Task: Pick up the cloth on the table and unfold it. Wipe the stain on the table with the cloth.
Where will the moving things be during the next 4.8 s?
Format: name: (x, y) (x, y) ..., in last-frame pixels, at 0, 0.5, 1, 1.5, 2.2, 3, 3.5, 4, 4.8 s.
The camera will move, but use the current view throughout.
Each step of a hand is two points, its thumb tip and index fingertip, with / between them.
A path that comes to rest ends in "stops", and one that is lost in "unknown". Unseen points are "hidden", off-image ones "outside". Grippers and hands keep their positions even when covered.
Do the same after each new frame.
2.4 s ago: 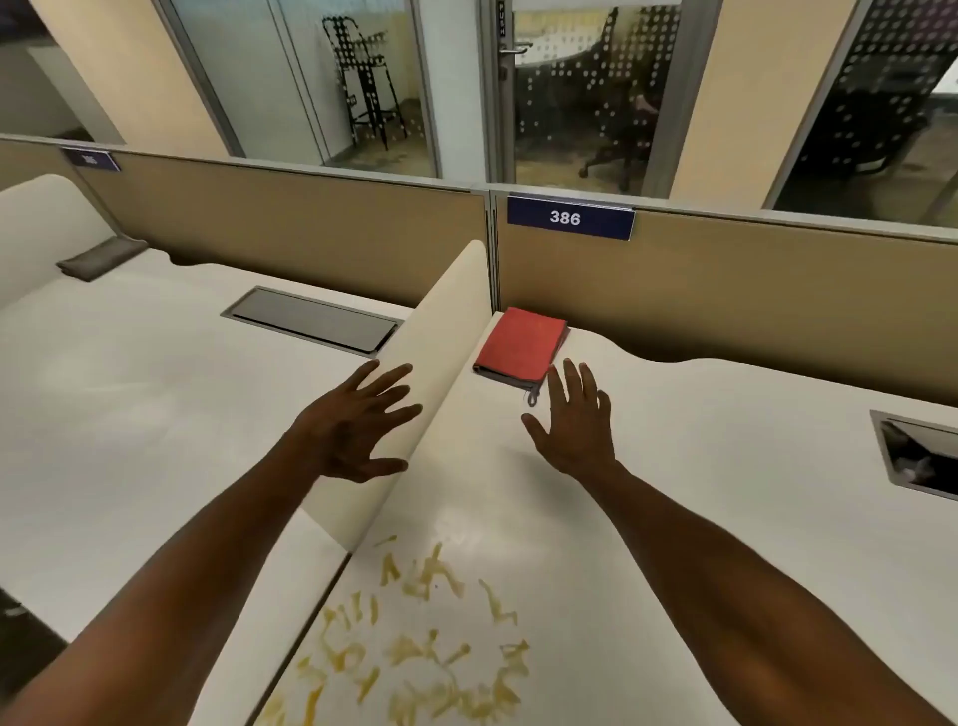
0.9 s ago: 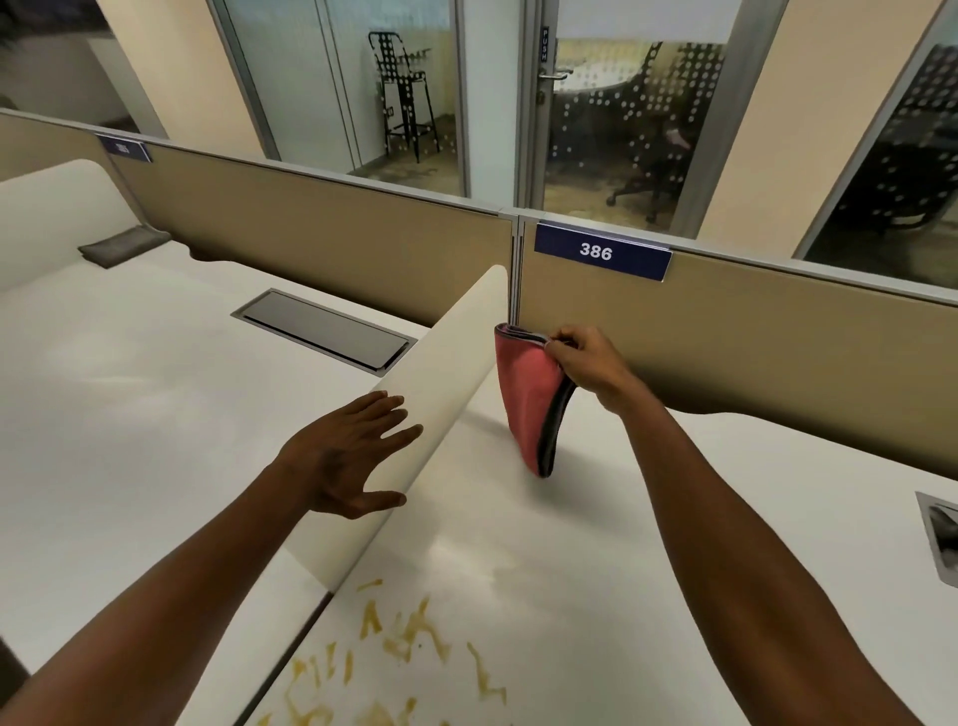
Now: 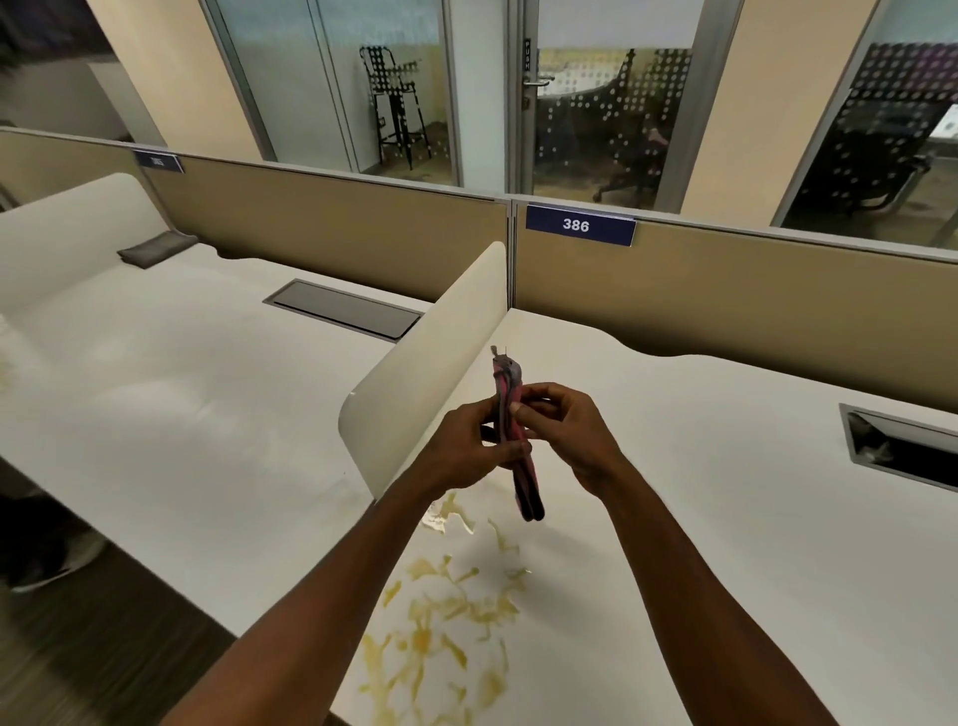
red cloth with grey trim: (516, 437) (520, 473) (506, 487) (512, 437) (513, 509) (507, 530) (506, 532) (498, 518) (464, 497)
left hand: (525, 444)/(527, 411) (510, 454)/(521, 433) (486, 438)/(493, 441) (439, 423)/(449, 418) (396, 518)/(416, 511) (393, 483)/(408, 454) (376, 426)/(385, 395) (390, 437)/(381, 407) (398, 434)/(385, 402)
right hand: (515, 409)/(513, 398) (528, 438)/(518, 428) (538, 428)/(529, 422) (581, 401)/(576, 395) (579, 582)/(553, 572) (475, 537)/(477, 492) (477, 532)/(479, 492) (455, 524)/(462, 494) (417, 492)/(423, 460)

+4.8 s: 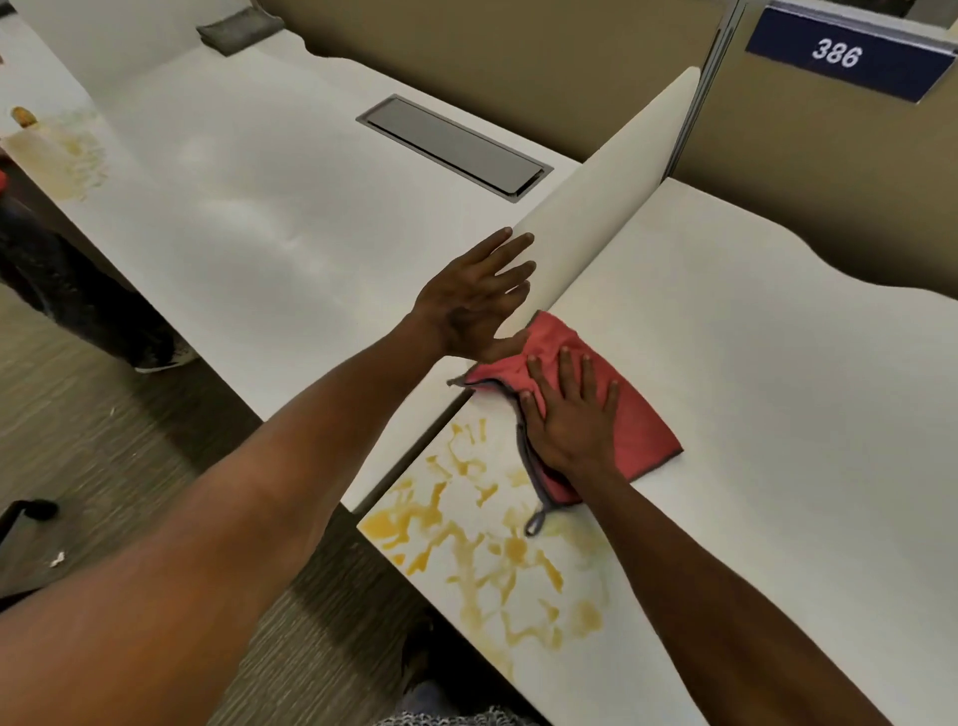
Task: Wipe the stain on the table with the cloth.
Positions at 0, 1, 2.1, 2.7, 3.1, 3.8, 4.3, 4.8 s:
red cloth with grey trim: (576, 407) (553, 488) (612, 589) (585, 639) (503, 621) (523, 544) (519, 491) (493, 469)
left hand: (526, 325)/(511, 280) (405, 436)/(412, 393) (404, 464)/(417, 419) (405, 469)/(416, 417) (404, 467)/(411, 416) (406, 451)/(411, 407) (400, 448)/(406, 405) (390, 450)/(402, 404)
right hand: (529, 392)/(537, 356) (522, 482)/(514, 440) (578, 559)/(608, 519) (537, 595)/(584, 565) (462, 639)/(485, 577) (493, 513)/(524, 467) (484, 463)/(500, 420) (449, 434)/(456, 399)

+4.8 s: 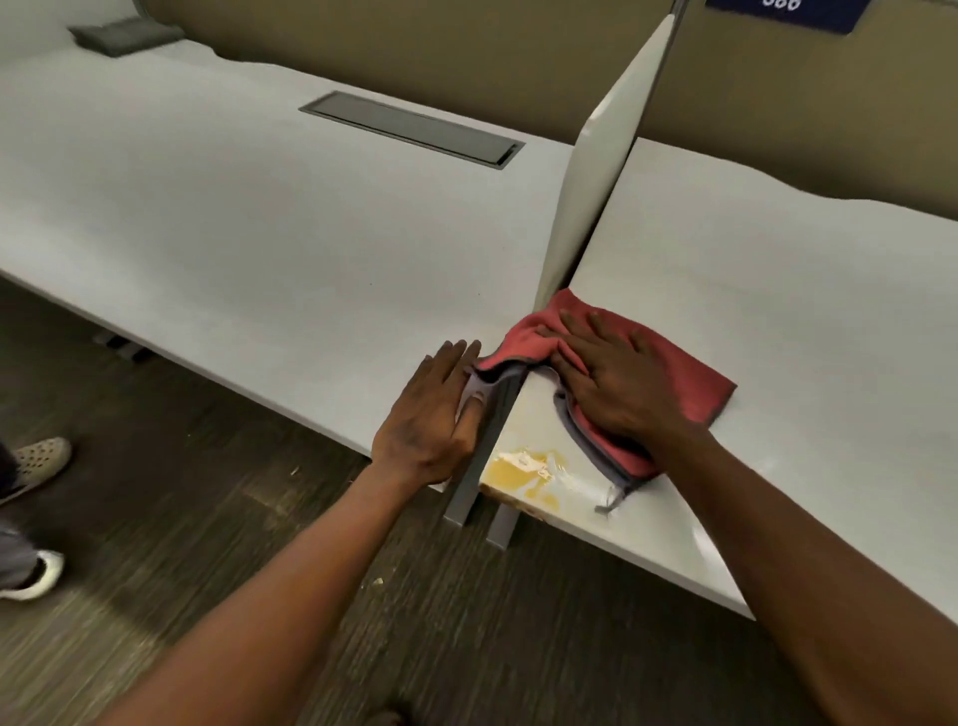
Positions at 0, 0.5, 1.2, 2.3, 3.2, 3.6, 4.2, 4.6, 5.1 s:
red cloth with grey trim: (617, 380) (608, 406) (597, 475) (603, 473) (638, 347) (629, 446) (605, 422) (587, 473) (573, 427)
left hand: (478, 393)/(471, 343) (452, 385)/(444, 335) (460, 400)/(463, 360) (463, 403)/(467, 354) (477, 392)/(470, 344) (489, 393)/(500, 351) (477, 400)/(478, 352) (456, 384)/(449, 347) (437, 379)/(438, 348)
right hand: (556, 351)/(545, 318) (544, 381)/(535, 335) (543, 467)/(515, 411) (558, 459)/(543, 400) (595, 317)/(591, 280) (594, 428)/(573, 376) (549, 407)/(534, 357) (529, 464)/(505, 410) (511, 393)/(500, 396)

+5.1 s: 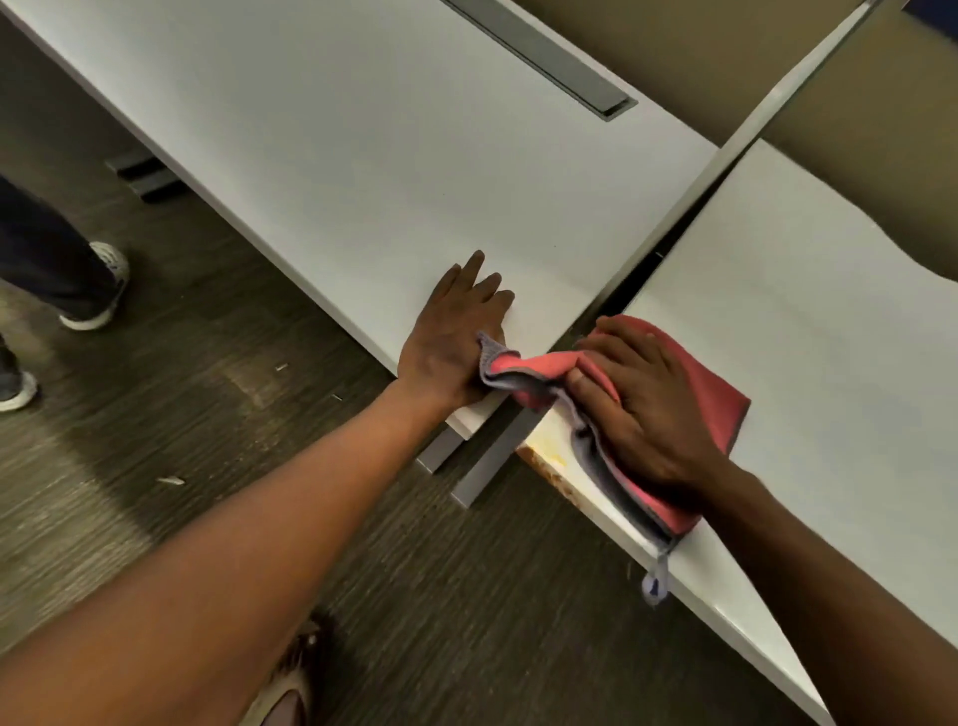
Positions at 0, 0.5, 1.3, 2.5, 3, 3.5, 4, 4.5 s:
red cloth with grey trim: (636, 419) (621, 411) (593, 436) (607, 479) (601, 470) (610, 469) (606, 465) (590, 451)
left hand: (495, 321)/(503, 288) (486, 319)/(502, 289) (485, 321)/(499, 295) stops
right hand: (584, 362)/(561, 361) (581, 360)/(554, 363) (550, 390)/(525, 398) (561, 446)/(511, 411) (531, 424)/(518, 415) (560, 502)/(550, 419) (559, 510)/(542, 431) (501, 448)/(504, 423)

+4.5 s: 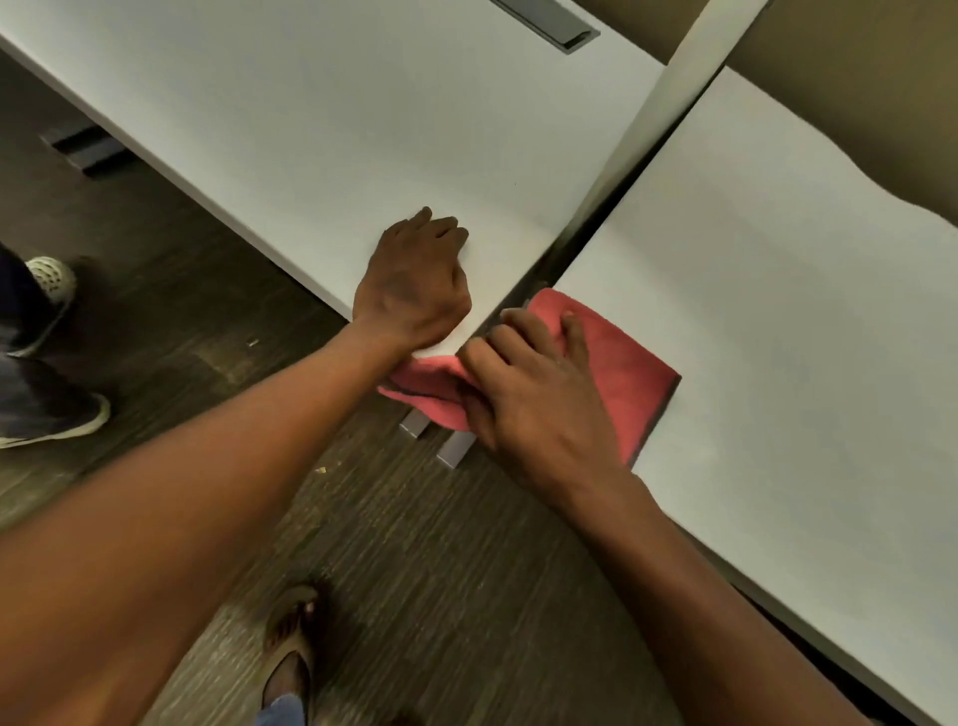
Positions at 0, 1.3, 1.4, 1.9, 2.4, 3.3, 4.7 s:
red cloth with grey trim: (554, 382) (573, 415) (577, 402) (516, 381) (565, 404) (558, 396) (550, 419)
left hand: (447, 265)/(452, 242) (473, 270)/(466, 230) stops
right hand: (464, 385)/(467, 362) (508, 459)/(483, 383) (511, 452)/(493, 358) (450, 376)/(446, 361) (490, 405)/(525, 297) (470, 406)/(473, 339) (478, 448)/(469, 413)

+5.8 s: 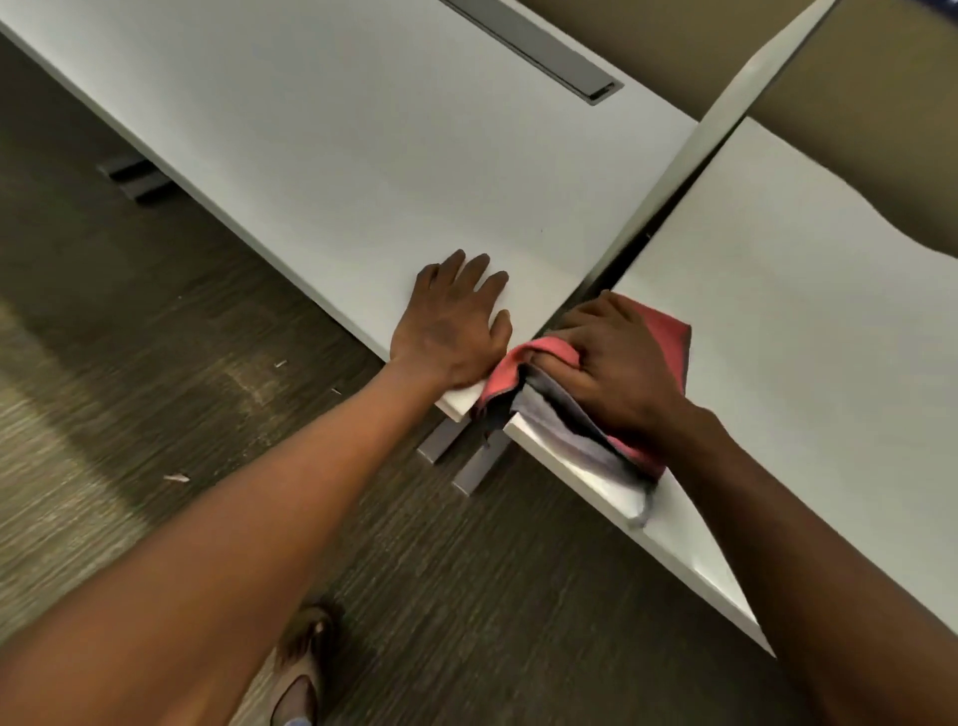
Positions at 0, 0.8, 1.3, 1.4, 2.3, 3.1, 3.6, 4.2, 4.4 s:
red cloth with grey trim: (596, 397) (588, 488) (570, 474) (602, 458) (621, 422) (612, 468) (733, 551) (867, 639) (900, 628)
left hand: (499, 314)/(493, 276) (501, 314)/(495, 275) (499, 316)/(495, 277) (500, 314)/(496, 275) (499, 315)/(497, 275) (500, 316)/(496, 277) (504, 315)/(506, 274) (657, 409)/(678, 367) (702, 413)/(703, 370)
right hand: (527, 344)/(527, 359) (561, 523)/(520, 453) (538, 457)/(507, 413) (581, 414)/(550, 367) (551, 395)/(552, 330) (567, 496)/(575, 417) (666, 572)/(684, 486) (822, 660)/(840, 575) (904, 588)/(896, 509)

